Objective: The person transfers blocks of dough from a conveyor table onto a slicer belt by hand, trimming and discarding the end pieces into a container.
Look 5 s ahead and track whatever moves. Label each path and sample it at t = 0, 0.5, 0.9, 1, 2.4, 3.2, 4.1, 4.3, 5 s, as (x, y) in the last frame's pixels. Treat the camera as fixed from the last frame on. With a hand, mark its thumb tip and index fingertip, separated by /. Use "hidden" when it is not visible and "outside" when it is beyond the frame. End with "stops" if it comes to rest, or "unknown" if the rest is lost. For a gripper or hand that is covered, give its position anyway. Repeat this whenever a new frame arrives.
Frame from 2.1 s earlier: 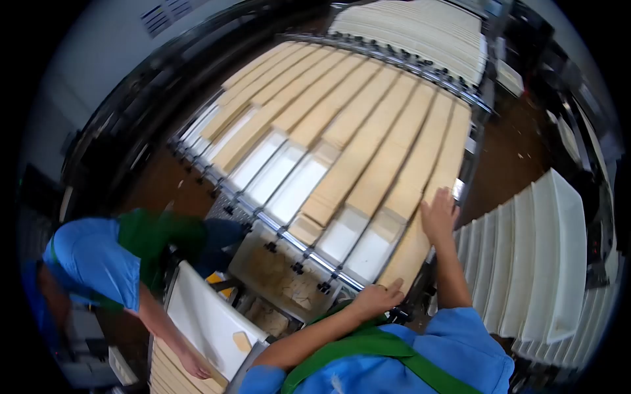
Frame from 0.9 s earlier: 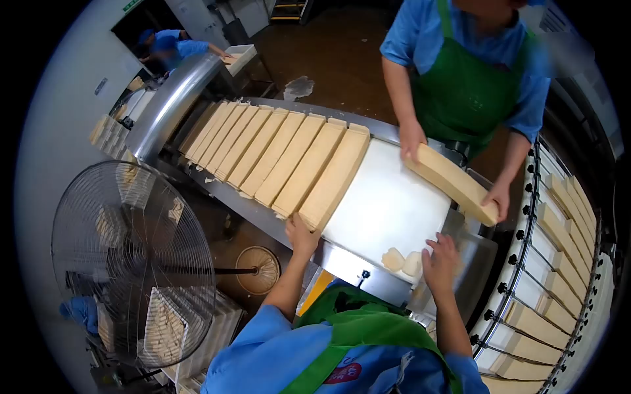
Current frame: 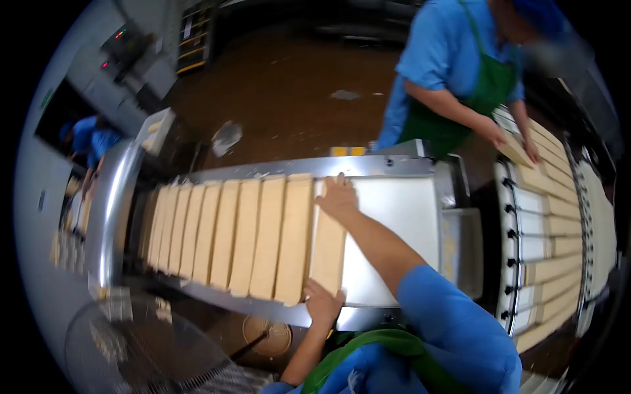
long dough block: (328, 241) (438, 244) (528, 248) (530, 247) (558, 249) (549, 247) stops
long dough block: (294, 238) (294, 238) (294, 238) (294, 238) (294, 238) (294, 238) (302, 231) (305, 233) (411, 236)
small dough end piece: hidden hidden hidden hidden (503, 244) (364, 289) (364, 289) (364, 289) hidden
left hand: (341, 292)/(307, 281) (395, 280)/(381, 259) (498, 263)/(510, 236) (510, 261)/(521, 234) (507, 253)/(515, 237) (355, 294)/(336, 288) (321, 281)/(284, 275) (322, 281)/(284, 274) (379, 279)/(371, 256)
right hand: (320, 199)/(330, 180) (448, 216)/(470, 210) (544, 238)/(547, 244) (545, 240)/(545, 246) (526, 246)/(525, 239) (519, 247)/(516, 239) (300, 197)/(310, 176) (286, 191)/(297, 171) (441, 213)/(464, 209)

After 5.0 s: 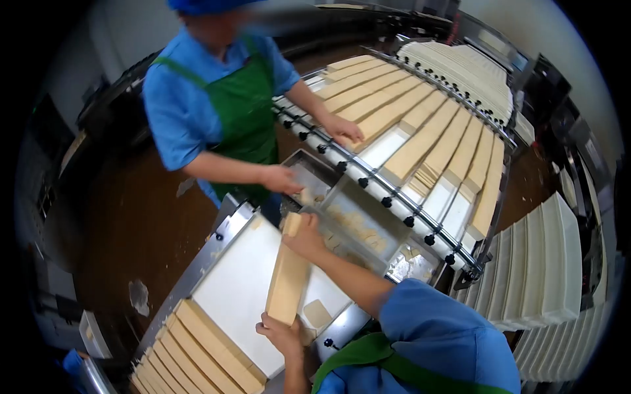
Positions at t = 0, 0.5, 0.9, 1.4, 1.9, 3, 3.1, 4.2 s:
long dough block: (289, 269) (358, 174) (371, 153) (392, 136) (392, 137) hidden hidden hidden
long dough block: hidden hidden hidden hidden hidden (211, 346) (210, 345) (247, 306)
left hand: (294, 320)/(270, 312) (352, 212)/(334, 189) (356, 173)/(348, 156) (351, 178)/(332, 165) (344, 270)/(315, 268) (254, 372)/(236, 386) (253, 369)/(233, 383) (269, 347)/(243, 350)
right hand: (286, 238)/(304, 214) (390, 138)/(402, 138) (393, 138)/(401, 133) (370, 158)/(366, 149) (360, 162)/(358, 159) (296, 270)/(290, 267) (261, 294)/(254, 289) (234, 281)/(245, 247)

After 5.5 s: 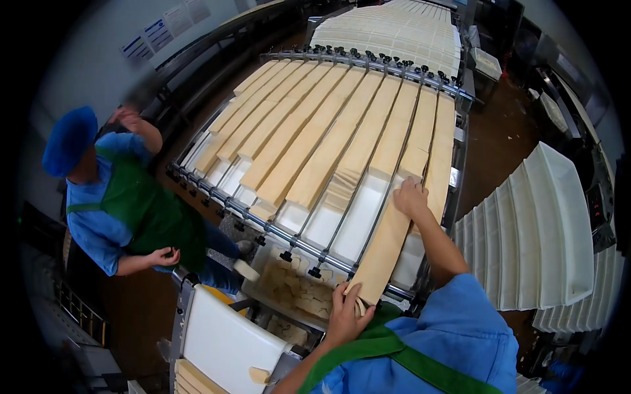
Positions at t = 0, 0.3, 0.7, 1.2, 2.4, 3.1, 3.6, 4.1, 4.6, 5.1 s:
long dough block: (383, 246) (389, 232) (397, 212) (382, 239) stops
long dough block: hidden hidden hidden hidden outside outside (211, 362) (255, 322) (343, 250) (346, 234)
small dough end piece: (359, 306) (371, 279) (345, 282) (291, 300) hidden hidden hidden hidden hidden hidden
small dough end piece: hidden hidden hidden hidden hidden hidden hidden hidden (321, 295) (309, 281)
left hand: (374, 309)/(358, 285) (383, 285)/(370, 260) (344, 292)/(333, 266) (301, 324)/(273, 313) outside outside (236, 389)/(218, 385) (255, 360)/(227, 348) (331, 310)/(315, 285) (314, 288)/(301, 268)
right hand: (396, 191)/(404, 185) (398, 194)/(404, 181) (372, 281)/(366, 276) (348, 284)/(339, 279) (231, 388)/(229, 390) (184, 388)/(175, 371) (191, 336)/(193, 311) (269, 274)/(297, 255) (356, 200)/(373, 187) (328, 284)/(320, 279)

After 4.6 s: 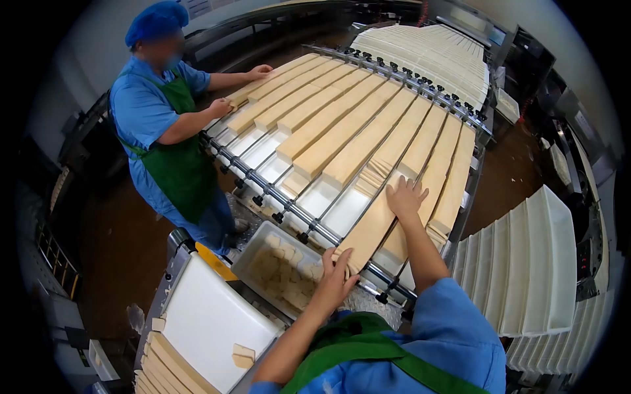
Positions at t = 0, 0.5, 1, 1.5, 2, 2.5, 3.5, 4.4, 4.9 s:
long dough block: (373, 227) (385, 209) (380, 217) stops
long dough block: hidden hidden hidden hidden (178, 377) (178, 377) (178, 377) (178, 360) (216, 314)
small dough end piece: (344, 266) (337, 250) (300, 279) hidden hidden hidden hidden hidden hidden
flat dough offcuts: (244, 356) (244, 356) (244, 356) (251, 345) (274, 314) hidden hidden hidden hidden
left hand: (358, 277)/(349, 250) (341, 257)/(332, 236) (293, 294)/(269, 282) (253, 349)/(243, 354) (268, 338)/(254, 328) (226, 391)/(220, 390) (208, 392)/outside (216, 387)/(198, 386) (228, 355)/(202, 344)
right hand: (388, 188)/(402, 181) (358, 253)/(352, 247) (357, 248)/(355, 246) (343, 263)/(337, 262) (325, 282)/(320, 280) (309, 293)/(303, 291) (196, 357)/(188, 351) (161, 335)/(159, 313) (222, 274)/(243, 252)

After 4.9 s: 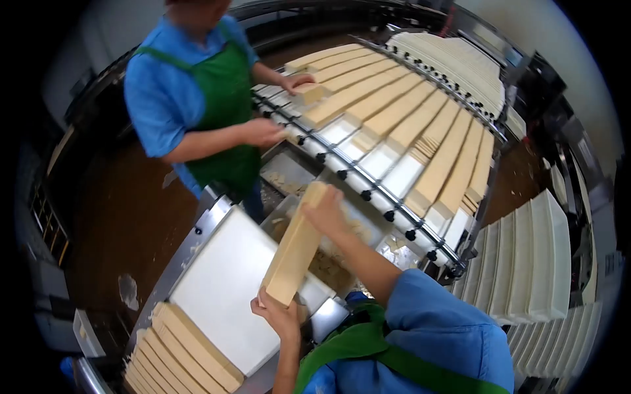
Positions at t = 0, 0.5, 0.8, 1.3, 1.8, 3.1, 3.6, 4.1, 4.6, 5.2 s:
long dough block: (297, 244) (395, 188) (403, 179) (417, 169) (432, 159) (424, 172) (424, 172) (424, 172) hidden hidden
flat dough offcuts: hidden hidden hidden hidden hidden (245, 363) (245, 363) (245, 363) (245, 363) (256, 353)
left hand: (291, 300)/(261, 288) (385, 232)/(364, 201) (391, 221)/(373, 192) (397, 210)/(382, 182) (397, 205)/(387, 179) (337, 297)/(333, 295) (337, 299)/(333, 299) (335, 303)/(328, 293) (283, 340)/(268, 347) (269, 340)/(252, 344)
right hand: (304, 205)/(327, 187) (411, 153)/(415, 158) (413, 150)/(419, 151) (421, 149)/(428, 145) (401, 176)/(407, 158) (385, 201)/(384, 196) (386, 201)/(384, 196) (386, 205)/(381, 199) (384, 208)/(382, 201) (379, 210)/(371, 206)

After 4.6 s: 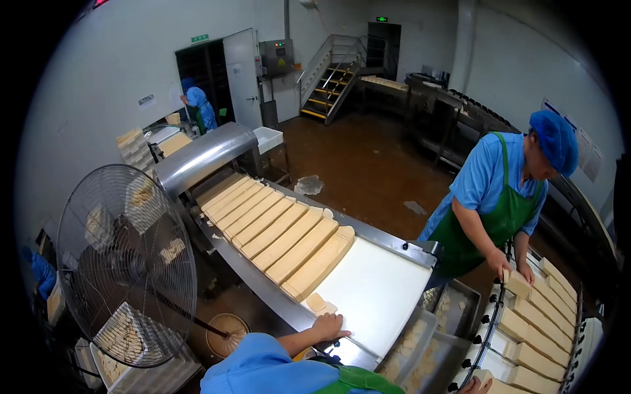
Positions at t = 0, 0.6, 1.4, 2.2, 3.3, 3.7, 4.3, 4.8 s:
long dough block: hidden hidden (304, 249) (304, 249) (306, 253) (341, 268) (425, 321) (485, 359)
flat dough offcuts: (319, 304) (332, 313) (364, 323) (364, 323) hidden hidden hidden hidden
left hand: (350, 334)/(336, 323) (345, 323)/(336, 309) (284, 302)/(278, 293) (277, 279)/(270, 268) (291, 285)/(277, 269) (304, 295)/(303, 274) (376, 315)/(388, 291) (458, 349)/(476, 329)
right hand: (474, 380)/(478, 377) (471, 377)/(474, 371) (390, 340)/(388, 332) (284, 296)/(280, 291) (319, 227)/(334, 221) (362, 249)/(382, 249) (457, 324)/(470, 339) (501, 366)/(509, 374)

